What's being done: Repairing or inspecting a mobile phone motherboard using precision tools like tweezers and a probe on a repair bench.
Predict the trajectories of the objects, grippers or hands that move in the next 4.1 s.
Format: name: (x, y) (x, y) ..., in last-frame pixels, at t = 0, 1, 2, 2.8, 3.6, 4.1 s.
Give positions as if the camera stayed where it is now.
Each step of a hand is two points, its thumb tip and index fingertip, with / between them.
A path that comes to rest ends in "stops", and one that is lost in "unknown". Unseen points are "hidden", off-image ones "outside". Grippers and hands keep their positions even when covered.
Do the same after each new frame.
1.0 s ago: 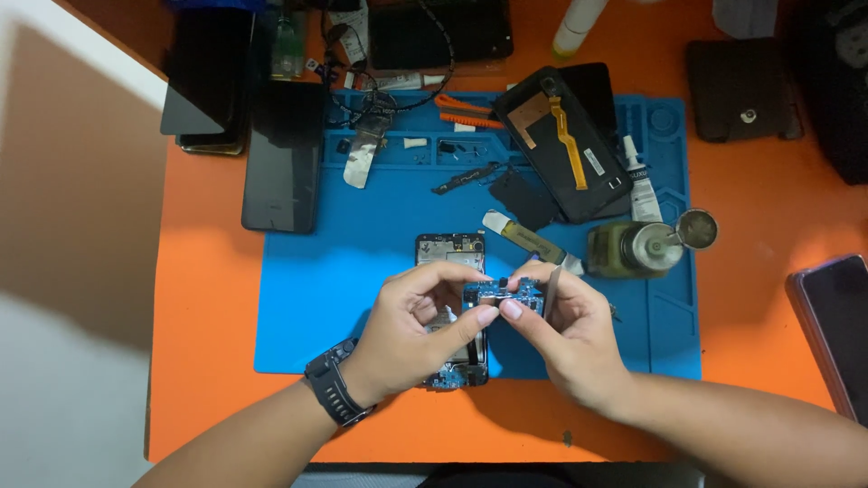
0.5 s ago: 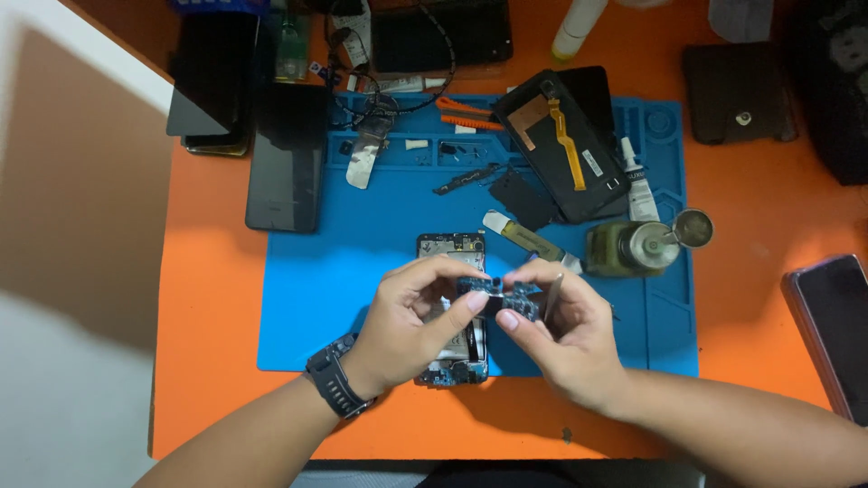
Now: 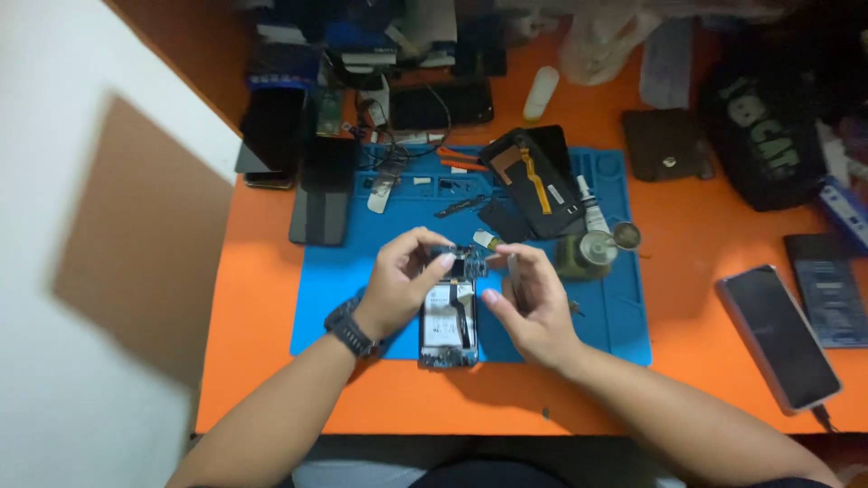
small blue phone motherboard: (460, 263) (454, 264) (447, 261) (447, 278) stops
left hand: (455, 256)/(456, 246) (445, 250)/(444, 237) (440, 244)/(443, 236) (444, 256)/(444, 247) stops
right hand: (490, 289)/(499, 251) (482, 302)/(475, 299) (486, 294)/(479, 294) (466, 301)/(459, 277) (466, 300)/(459, 283) (467, 300)/(457, 285)

